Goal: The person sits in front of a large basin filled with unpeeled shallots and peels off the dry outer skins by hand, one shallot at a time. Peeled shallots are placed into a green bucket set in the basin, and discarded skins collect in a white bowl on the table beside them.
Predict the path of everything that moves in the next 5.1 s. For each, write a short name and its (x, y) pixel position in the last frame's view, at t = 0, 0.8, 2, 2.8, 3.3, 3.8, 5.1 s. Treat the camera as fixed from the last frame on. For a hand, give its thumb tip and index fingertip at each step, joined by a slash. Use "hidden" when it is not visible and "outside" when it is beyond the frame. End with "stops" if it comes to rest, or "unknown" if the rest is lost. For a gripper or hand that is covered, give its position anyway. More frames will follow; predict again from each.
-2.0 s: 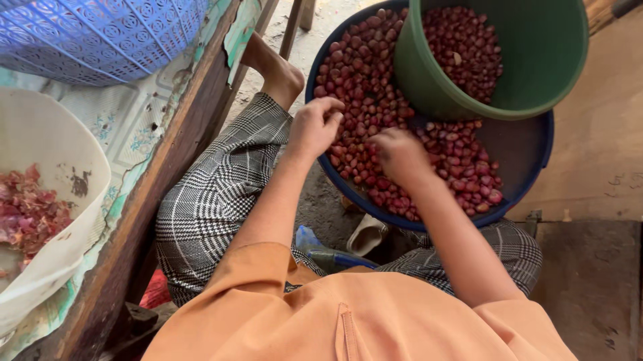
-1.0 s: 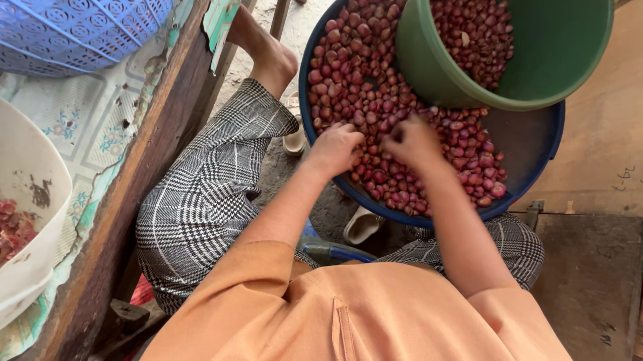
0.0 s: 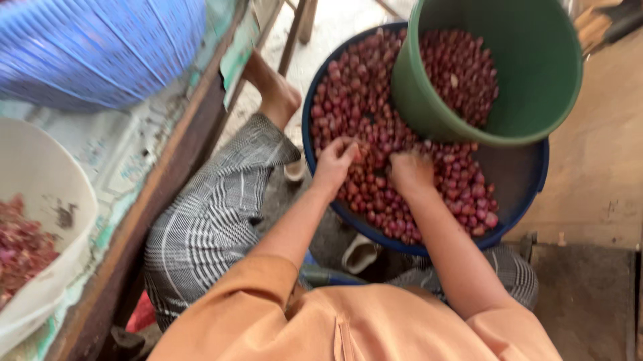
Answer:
first handful of shallots: hidden (387, 164) (373, 162) (383, 166) (389, 161) hidden (385, 170)
left hand: (356, 146)/(359, 149) (382, 159)/(383, 160) (377, 148)/(373, 155) (388, 175)/(384, 161) (379, 156)/(381, 151) (386, 155)/(389, 157) (373, 132)/(378, 121)
right hand: (389, 166)/(396, 163) (397, 152)/(386, 154) (379, 165)/(379, 161) (391, 158)/(388, 162) (398, 156)/(402, 157) (398, 157)/(394, 159) (384, 167)/(382, 152)

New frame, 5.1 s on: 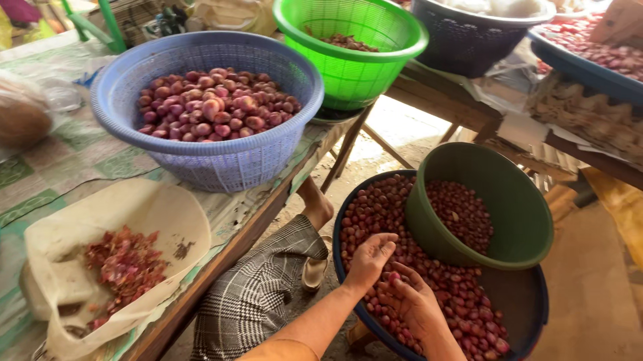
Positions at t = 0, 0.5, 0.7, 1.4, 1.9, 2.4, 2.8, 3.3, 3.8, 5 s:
first handful of shallots: (400, 280) (517, 294) outside hidden hidden hidden hidden hidden hidden hidden
left hand: (392, 243)/(396, 236) (380, 242)/(388, 237) (380, 241)/(387, 236) (359, 226)/(367, 221) (361, 228)/(369, 225) (375, 241)/(380, 238) (355, 264)/(364, 255) (355, 258)/(359, 254) (356, 257)/(362, 252) (340, 225)/(361, 233)
right hand: (399, 275)/(397, 264) (528, 309)/(520, 297) outside (376, 346)/(379, 328) outside/(411, 359) (416, 315)/(411, 303) (378, 285)/(378, 272) (375, 259)/(383, 254) (364, 258)/(368, 255) (386, 231)/(385, 218)

